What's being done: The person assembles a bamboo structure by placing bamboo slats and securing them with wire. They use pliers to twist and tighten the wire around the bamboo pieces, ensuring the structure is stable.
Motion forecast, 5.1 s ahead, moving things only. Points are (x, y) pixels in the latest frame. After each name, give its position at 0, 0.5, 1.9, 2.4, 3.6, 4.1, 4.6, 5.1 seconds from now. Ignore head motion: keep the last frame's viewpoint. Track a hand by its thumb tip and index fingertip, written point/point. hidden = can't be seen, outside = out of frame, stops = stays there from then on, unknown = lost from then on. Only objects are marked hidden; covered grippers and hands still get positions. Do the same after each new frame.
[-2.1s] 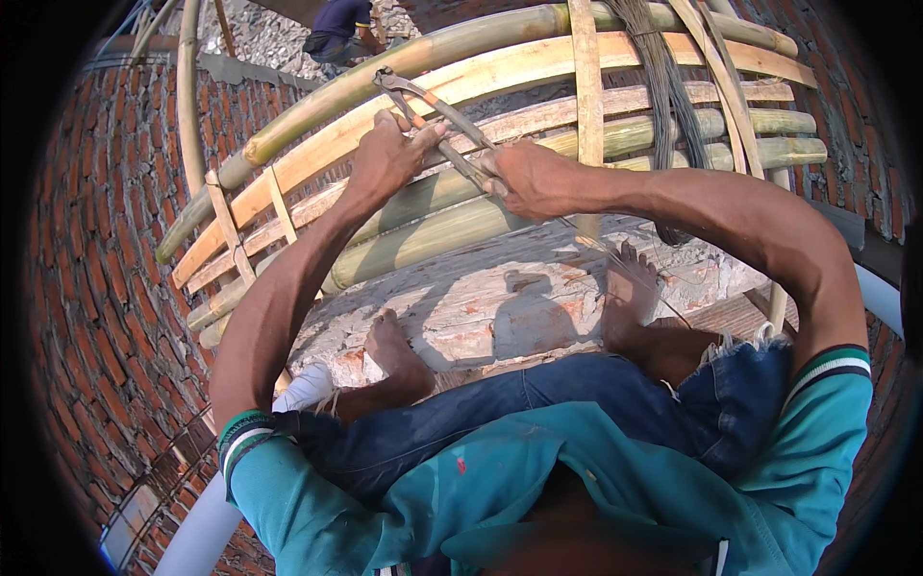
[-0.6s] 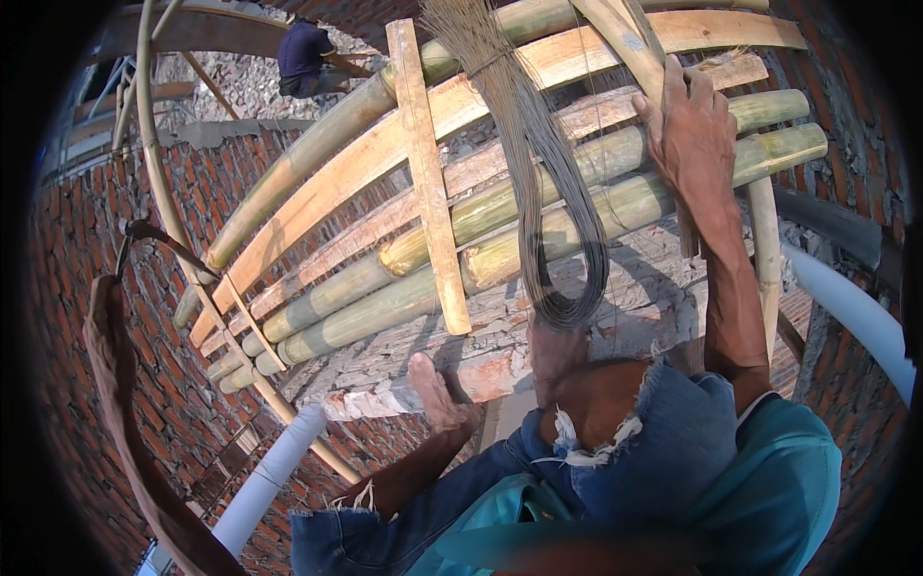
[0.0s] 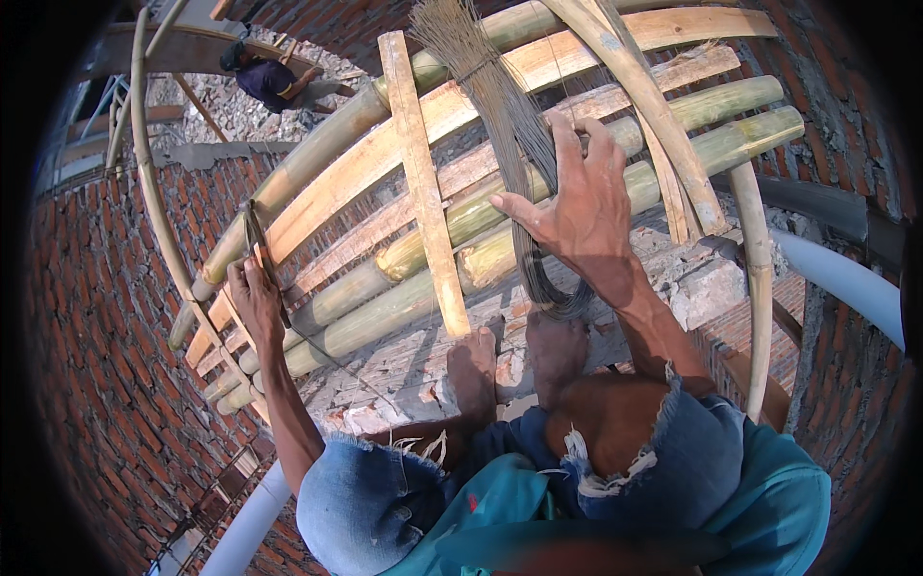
metal pliers with orange-marked handles: (260, 252) (288, 240) (297, 248) stops
looped bundle of gray wire: (512, 137) (525, 138) (258, 313) (255, 331) stops
thin length of tie wire: (339, 367) (372, 359) (338, 415) (292, 329) (420, 103) (384, 114) (159, 173) (344, 136)
pale split bamboo slat: (423, 180) (423, 180) (429, 187) (460, 181) stops
pale split bamboo slat: (652, 86) (652, 86) (652, 86) (652, 86) (594, 157) (487, 169) (486, 147) (486, 147)
left hand: (242, 261)/(253, 269) (302, 255)/(301, 270) (259, 302)/(245, 312) (226, 233)/(253, 205) (454, 155)/(431, 141) (392, 132)/(408, 140) (156, 148)/(192, 121) (142, 39)/(163, 17)
right hand: (509, 194)/(562, 113) (534, 189)/(568, 122) (429, 238)/(439, 171) (503, 166)/(517, 128) (581, 127)/(644, 119) (493, 232)/(515, 168) (467, 254)/(472, 204) (544, 187)/(508, 192)

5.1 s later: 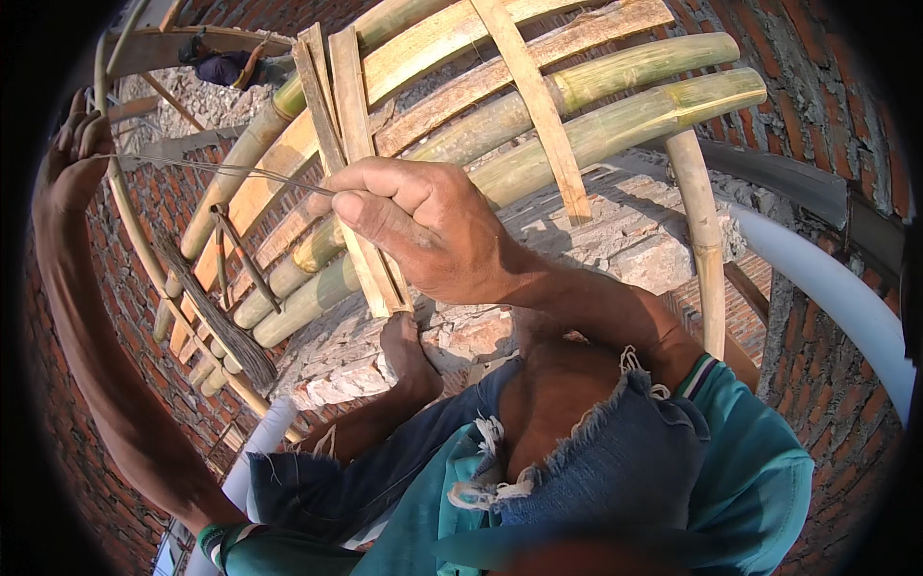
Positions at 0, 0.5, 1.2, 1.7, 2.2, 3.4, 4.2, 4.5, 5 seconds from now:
thin length of tie wire: (231, 170) (374, 162) (441, 162) (680, 110) (636, 71) (532, 55) (506, 86) (508, 75) (447, 91)
pale split bamboo slat: (346, 187) (346, 187) (346, 187) (346, 187) (346, 187) (346, 187) (346, 187) (346, 187) (321, 154)
pale split bamboo slat: (332, 158) (332, 158) (332, 158) (332, 158) (332, 158) (332, 158) (332, 158) (332, 158) (314, 154)
pale split bamboo slat: (358, 144) (358, 144) (358, 144) (358, 144) (374, 158) (448, 117) (462, 127) (459, 136) (459, 136)
pale split bamboo slat: (535, 94) (535, 94) (535, 94) (535, 94) (535, 94) (535, 94) (439, 131) (410, 164) (410, 164)
left hand: (80, 109)/(93, 82) (146, 75)/(158, 50) (244, 45)/(271, 40) (544, 85)/(490, 27) (361, 111)/(296, 109) (421, 67)/(413, 71) (435, 87)/(414, 70) (380, 94)/(346, 85) (336, 122)/(306, 124)
right hand: (339, 214)/(336, 212) (512, 212)/(497, 210) (562, 264)/(554, 221) (692, 215)/(682, 198) (627, 98)/(647, 113) (552, 108)/(555, 99) (516, 134)/(523, 146) (516, 113)/(527, 137) (454, 131)/(484, 132)

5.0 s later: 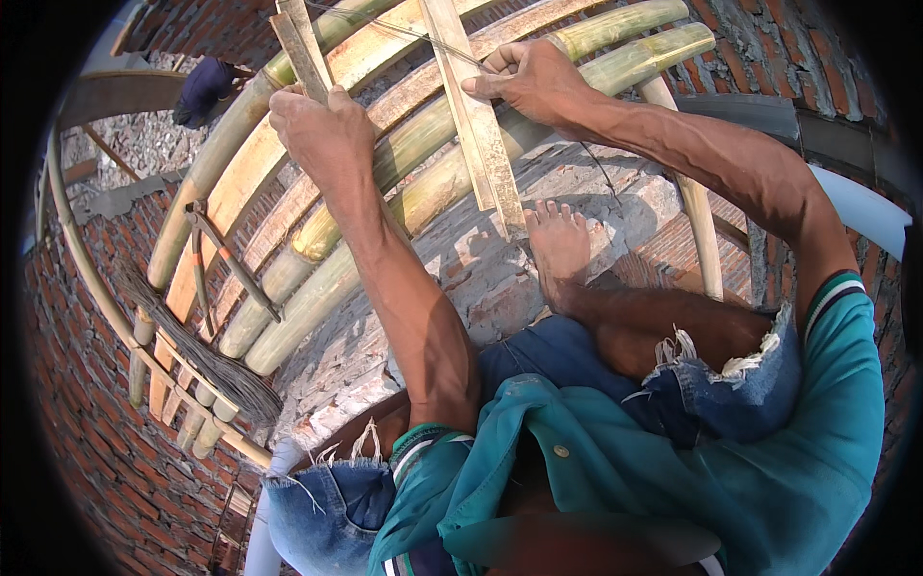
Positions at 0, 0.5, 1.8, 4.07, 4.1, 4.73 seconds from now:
thin length of tie wire: (454, 52) (449, 31) (512, 9) (511, 123) (512, 120) outside
pale split bamboo slat: (329, 115) (379, 148) (379, 160) (406, 77) (409, 73) (372, 97)
pale split bamboo slat: (320, 115) (374, 154) (375, 152) (401, 70) (405, 65) (369, 97)
left hand: (335, 90)/(299, 97) (366, 72)/(360, 79) (268, 90)/(304, 70) (324, 54)/(348, 40) (334, 45)/(360, 31) (356, 47)/(315, 57)
right hand: (465, 87)/(490, 89) (455, 63)/(474, 70) (532, 30)/(558, 17) (500, 156)/(495, 147) (502, 149)/(495, 145) (590, 35)/(574, 51)

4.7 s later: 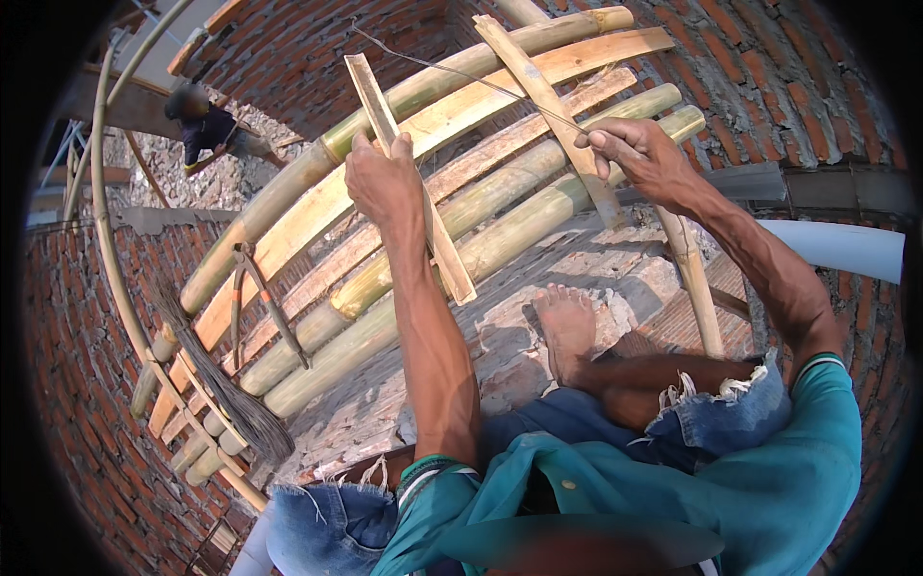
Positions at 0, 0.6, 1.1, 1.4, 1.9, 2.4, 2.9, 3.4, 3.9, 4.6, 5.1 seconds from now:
thin length of tie wire: (534, 101) (588, 65) (502, 104) (524, 110) (565, 103) (531, 99) (616, 60) (623, 77) (594, 80) (601, 95) (597, 84)
pale split bamboo slat: (411, 180) (403, 176) (403, 176) (403, 176) (403, 176) (403, 176) (403, 176) (393, 168) stops
pale split bamboo slat: (408, 180) (401, 176) (401, 176) (401, 176) (401, 176) (401, 176) (401, 176) (390, 167) stops
left hand: (402, 134)/(365, 136) (497, 110)/(518, 116) (378, 111)/(406, 79) (448, 105)/(486, 89) (540, 116)/(576, 126) (472, 109)/(494, 112) (495, 113)/(469, 102) (403, 166)/(360, 169) (411, 173)/(367, 179) (583, 281)/(578, 286) (526, 190)/(520, 192)
right hand: (592, 135)/(581, 148) (627, 97)/(615, 84) (605, 156)/(586, 139) (590, 152)/(583, 132) (587, 110)/(590, 124) (624, 142)/(606, 100) (722, 66)/(700, 56) (682, 70)/(686, 73) (610, 101)/(616, 100) (610, 106)/(618, 102) (606, 112)/(616, 112)

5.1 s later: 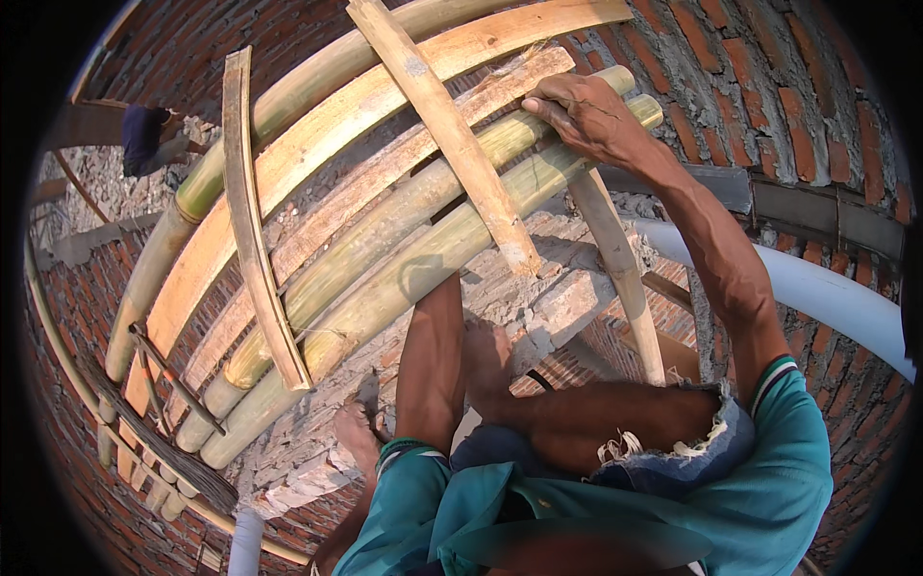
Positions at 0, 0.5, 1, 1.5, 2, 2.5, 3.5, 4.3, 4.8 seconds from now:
thin length of tie wire: (519, 69) (524, 67) (519, 78) (532, 70) (526, 84) (534, 91) (433, 105) (435, 89) (441, 92)
pale split bamboo slat: (251, 223) (251, 223) (251, 223) (251, 223) (251, 223) (251, 223) (253, 230) (485, 350) (415, 329)
pale split bamboo slat: (245, 223) (245, 223) (245, 223) (245, 223) (245, 223) (245, 223) (249, 230) (479, 344) (411, 330)
left hand: (435, 189)/(430, 190) (434, 184)/(425, 181) (438, 314)/(428, 290) (365, 161)/(348, 160) (365, 156)/(354, 183) (370, 150)/(360, 159) (275, 225)/(235, 235) (411, 420)/(400, 389) (417, 357)/(421, 356)
right hand: (527, 108)/(543, 105) (528, 106)/(537, 104) (548, 107)/(530, 93) (552, 98)/(547, 85) (554, 98)/(540, 86) (547, 86)/(541, 91) (460, 114)/(443, 94) (461, 91)/(460, 75) (464, 86)/(465, 74)

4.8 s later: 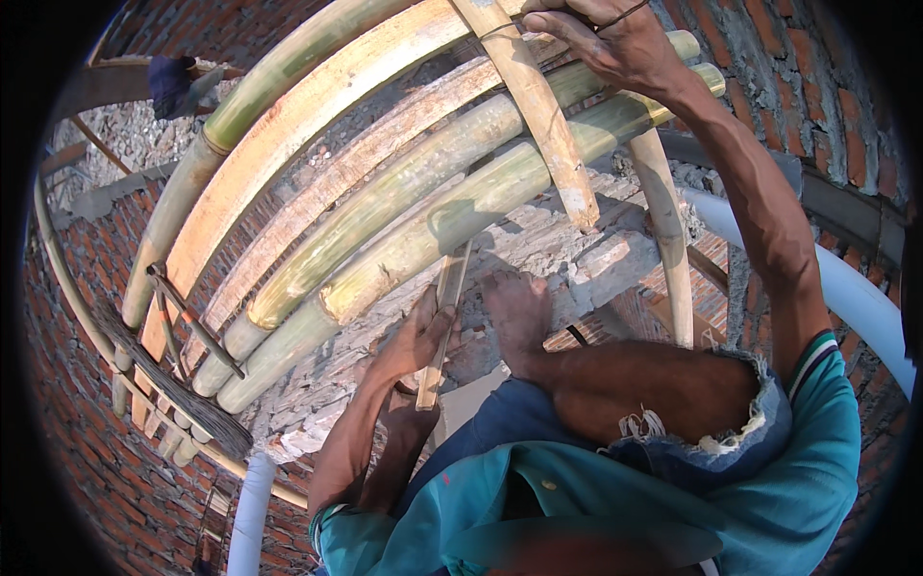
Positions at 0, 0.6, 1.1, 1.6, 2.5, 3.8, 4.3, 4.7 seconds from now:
thin length of tie wire: (508, 26) (501, 26) (524, 30) (515, 46) hidden (511, 27) stops
pale split bamboo slat: (454, 274) (481, 243) (527, 206) (471, 64) (545, 186) (470, 66) stops
pale split bamboo slat: (450, 274) (478, 244) (533, 212) (476, 63) (549, 188) (475, 65) stops
left hand: (455, 303)/(457, 302) (487, 240)/(503, 250) (492, 170)/(517, 156) (486, 133)/(507, 122) (466, 121)/(487, 110) (500, 154)/(523, 143) (527, 164)/(544, 150) (526, 184)/(541, 179)
right hand: (533, 22)/(535, 11) (531, 34)/(519, 14) (561, 38)/(546, 17) (569, 67)/(537, 33) (552, 4)/outside (551, 37)/(530, 12) stops

